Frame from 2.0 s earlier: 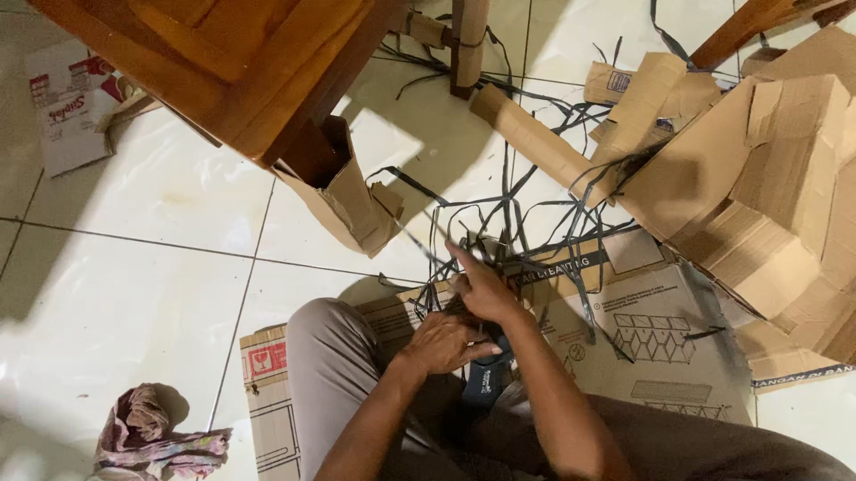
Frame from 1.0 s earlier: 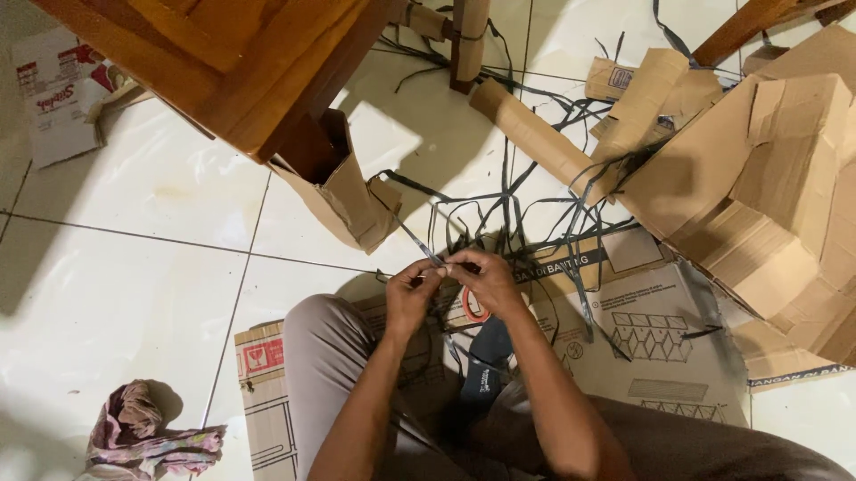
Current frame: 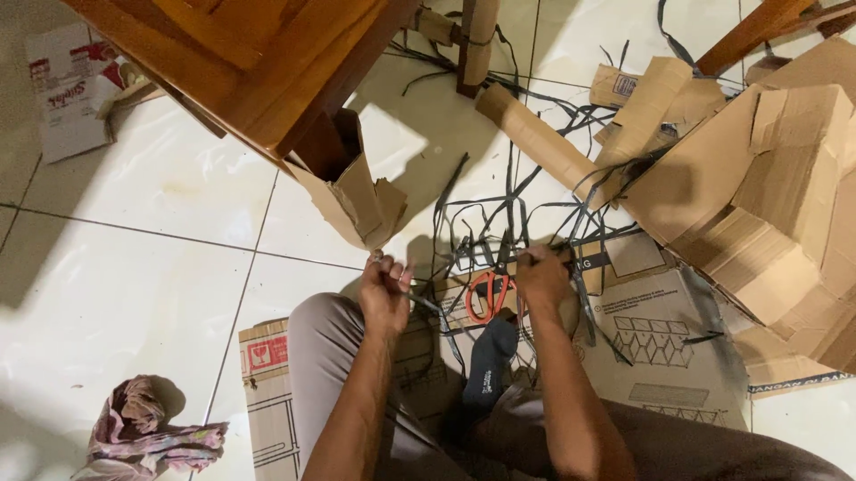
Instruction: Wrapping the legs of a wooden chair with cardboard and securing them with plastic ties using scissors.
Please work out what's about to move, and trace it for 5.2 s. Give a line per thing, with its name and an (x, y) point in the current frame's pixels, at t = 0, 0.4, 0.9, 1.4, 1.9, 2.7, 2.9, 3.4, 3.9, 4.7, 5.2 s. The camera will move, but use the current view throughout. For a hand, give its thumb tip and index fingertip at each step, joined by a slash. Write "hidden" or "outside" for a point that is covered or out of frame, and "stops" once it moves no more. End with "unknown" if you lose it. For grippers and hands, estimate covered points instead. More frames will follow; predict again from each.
black plastic tie: (435, 274) (453, 264) (439, 263) (431, 273) (432, 273) (431, 270) (425, 276) (459, 277) (474, 274) (442, 259) (428, 253)
left hand: (386, 261)/(379, 260) (454, 291)/(452, 286) (423, 261)/(430, 259) (384, 258)/(390, 253) (368, 257)/(374, 259) (399, 263)/(420, 263) (391, 258)/(385, 254) (514, 385)/(509, 346) (471, 288)/(472, 303) (413, 253)/(423, 257) (355, 253)/(367, 249)
right hand: (517, 259)/(520, 257) (552, 231)/(544, 232) (458, 274)/(455, 271) (550, 238)/(537, 224) (474, 283)/(471, 267) (519, 234)/(522, 241) (559, 216)/(555, 219) (477, 258)/(500, 214) (490, 259)/(488, 256) (565, 242)/(553, 232) (578, 227)/(572, 220)

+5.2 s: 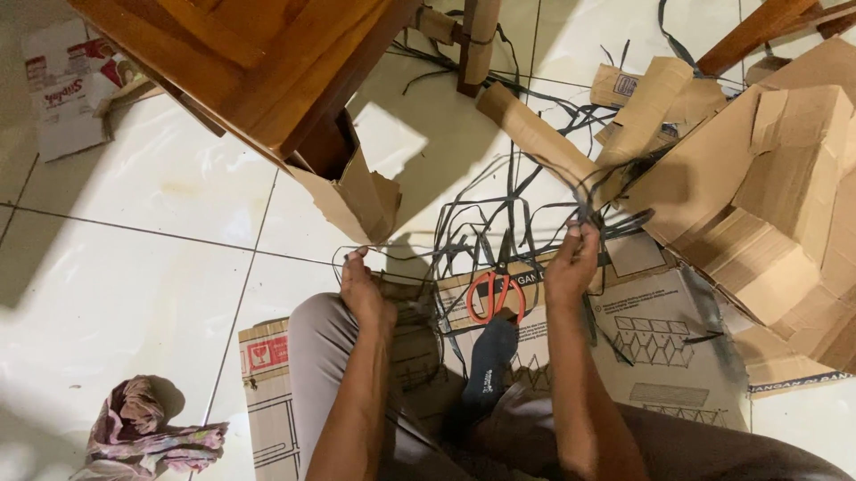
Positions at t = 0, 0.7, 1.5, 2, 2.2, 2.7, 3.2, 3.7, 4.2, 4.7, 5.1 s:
black plastic tie: (428, 254) (430, 259) (419, 265) (426, 263) (432, 268) (399, 262) (322, 244) (345, 224) (365, 227) stops
folded brown cardboard sleeve: (353, 195) (353, 195) (353, 195) (353, 195) (353, 195) (353, 195) (339, 193) (338, 180) (341, 180) (351, 188) (358, 195)
left hand: (355, 254)/(367, 250) (420, 268)/(426, 269) (358, 267)/(361, 272) (426, 270)/(427, 281) (430, 267)/(434, 276) (385, 256)/(395, 260) (300, 238)/(303, 258) (364, 184)/(287, 142) (366, 173)/(320, 149) (371, 177)/(312, 149) (272, 149)/(291, 144)
right hand: (578, 227)/(572, 220) (469, 249)/(476, 225) (511, 247)/(509, 247) (434, 258)/(431, 260) (457, 239)/(450, 241) (447, 205)/(452, 183) (330, 212)/(351, 143) (323, 200)/(329, 127) (394, 173)/(391, 162) (374, 160)/(382, 162) (346, 133)/(353, 140)

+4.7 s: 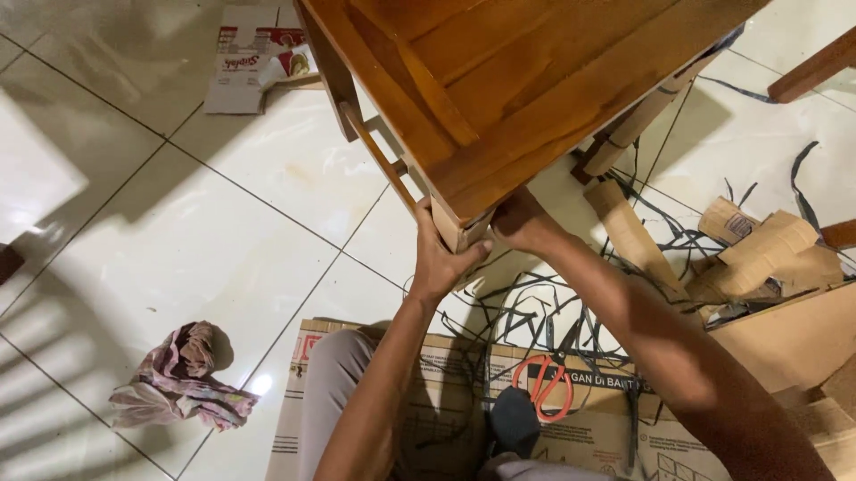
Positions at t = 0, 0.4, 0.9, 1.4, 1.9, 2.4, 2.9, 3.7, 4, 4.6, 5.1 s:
black plastic tie: (457, 283) (461, 282) (411, 200) (474, 252) (447, 246) (452, 249) (456, 256) (454, 265) (451, 258) stops
left hand: (498, 248)/(453, 202) (423, 193)/(430, 187) (418, 201)/(432, 208) (422, 223)/(431, 215) (404, 217)/(422, 214) (438, 250)/(448, 255) (457, 267)/(448, 260) (459, 277)/(457, 273) (467, 281)/(469, 283) (456, 268)/(464, 268) (436, 251)/(448, 255)
right hand: (485, 216)/(490, 220) (472, 186)/(475, 194) (486, 203)/(485, 212) (483, 243)/(477, 247) (464, 242)/(463, 246) (451, 260)/(461, 262) (453, 254)/(456, 262) (459, 258)/(464, 260) (445, 264)/(456, 259) (464, 262)/(464, 258) (468, 259)/(462, 251)

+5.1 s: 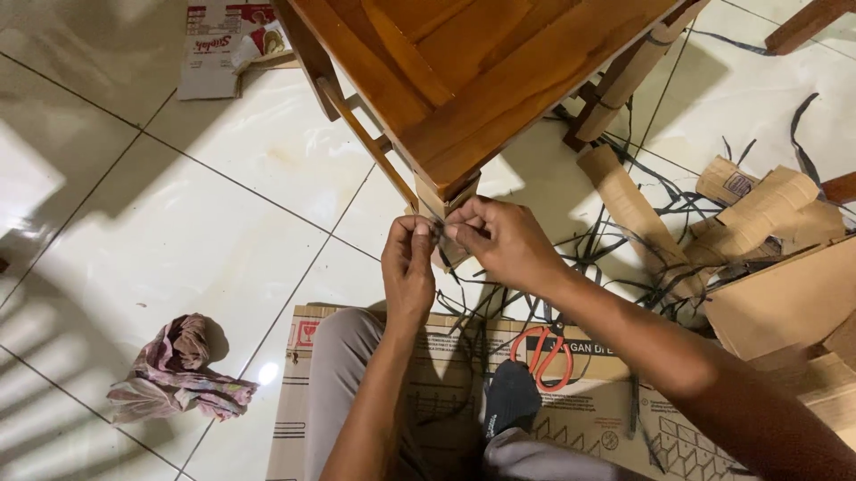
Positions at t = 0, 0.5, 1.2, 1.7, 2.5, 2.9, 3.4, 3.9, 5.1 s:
left hand: (421, 226)/(433, 230) (435, 232)/(444, 240) (447, 236)/(444, 241) (449, 238)/(450, 249) (441, 230)/(442, 231) (442, 227)/(442, 229) (446, 229)/(447, 232) (450, 230)/(449, 233) (417, 203)/(425, 217)
right hand: (455, 232)/(448, 224) (449, 240)/(439, 237) (454, 233)/(452, 229) (452, 231)/(467, 236) (459, 232)/(451, 220) (460, 231)/(458, 222) (460, 218)/(471, 219) (470, 235)/(464, 222) (483, 237)/(476, 246)

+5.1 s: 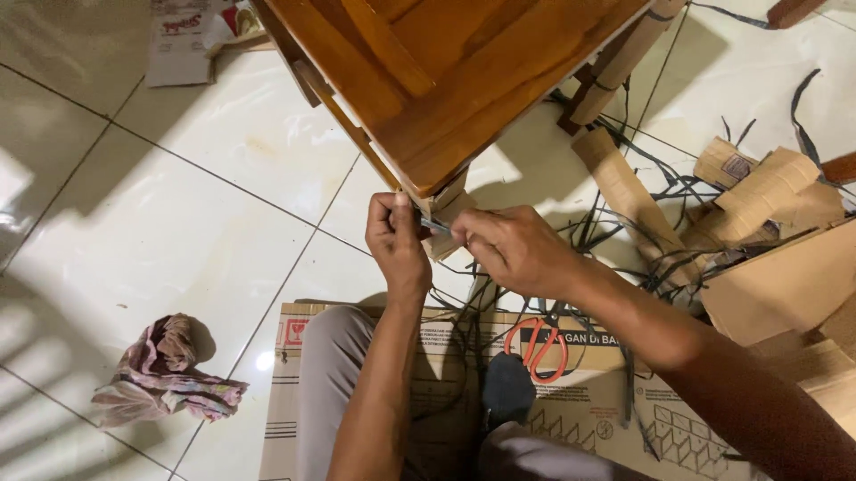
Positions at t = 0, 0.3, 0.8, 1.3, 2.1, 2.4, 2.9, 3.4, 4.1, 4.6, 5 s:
black plastic tie: (435, 224) (422, 222) (424, 224) (437, 221) (446, 219) (435, 239) (443, 233) (439, 230) (458, 220) (456, 228) (447, 229)
left hand: (400, 198)/(409, 212) (395, 189)/(406, 207) (397, 192)/(410, 200) (393, 190)/(409, 203) (434, 236)/(445, 243) (429, 234)/(436, 233) (436, 229)/(418, 231) (437, 224)/(424, 228) (435, 228)/(419, 233) (432, 232)/(416, 238) (430, 228)/(411, 230)
right hand: (470, 235)/(462, 244) (463, 242)/(441, 227) (436, 244)/(436, 253) (468, 221)/(450, 227) (471, 207)/(487, 231) (476, 221)/(466, 202) (460, 244)/(451, 245) (455, 261)/(460, 261) (447, 221)/(456, 213) (445, 227)/(438, 227) (450, 224)/(449, 227)

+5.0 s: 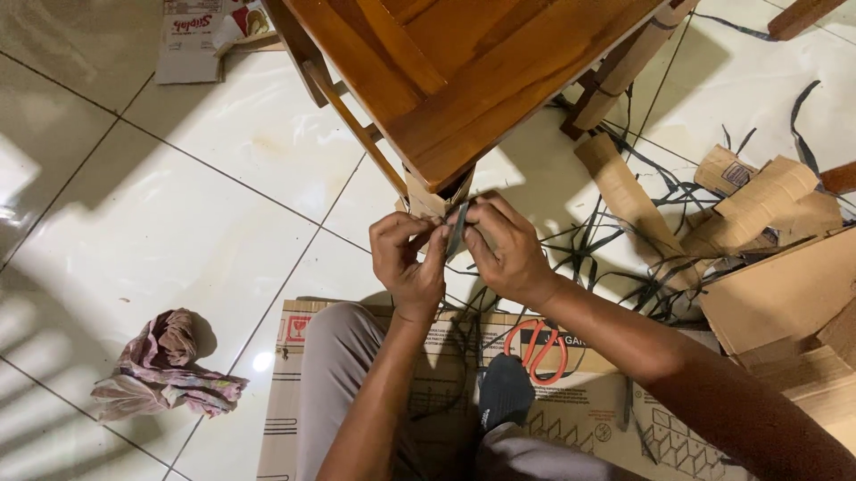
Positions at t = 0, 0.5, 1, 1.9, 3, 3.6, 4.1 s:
black plastic tie: (456, 227) (455, 227) (450, 228) (445, 224) (446, 239) (450, 255) (471, 273)
left hand: (439, 226)/(420, 227) (436, 228)/(432, 221) (427, 223)/(431, 221) (410, 212)/(415, 207) (443, 227)/(447, 226) (447, 228)/(450, 234) (460, 270)/(460, 267)
right hand: (460, 222)/(458, 224) (453, 228)/(450, 230) (456, 231)/(461, 230) (466, 241)/(467, 237) (456, 256)/(452, 259) (460, 270)/(458, 273) (520, 328)/(524, 319)

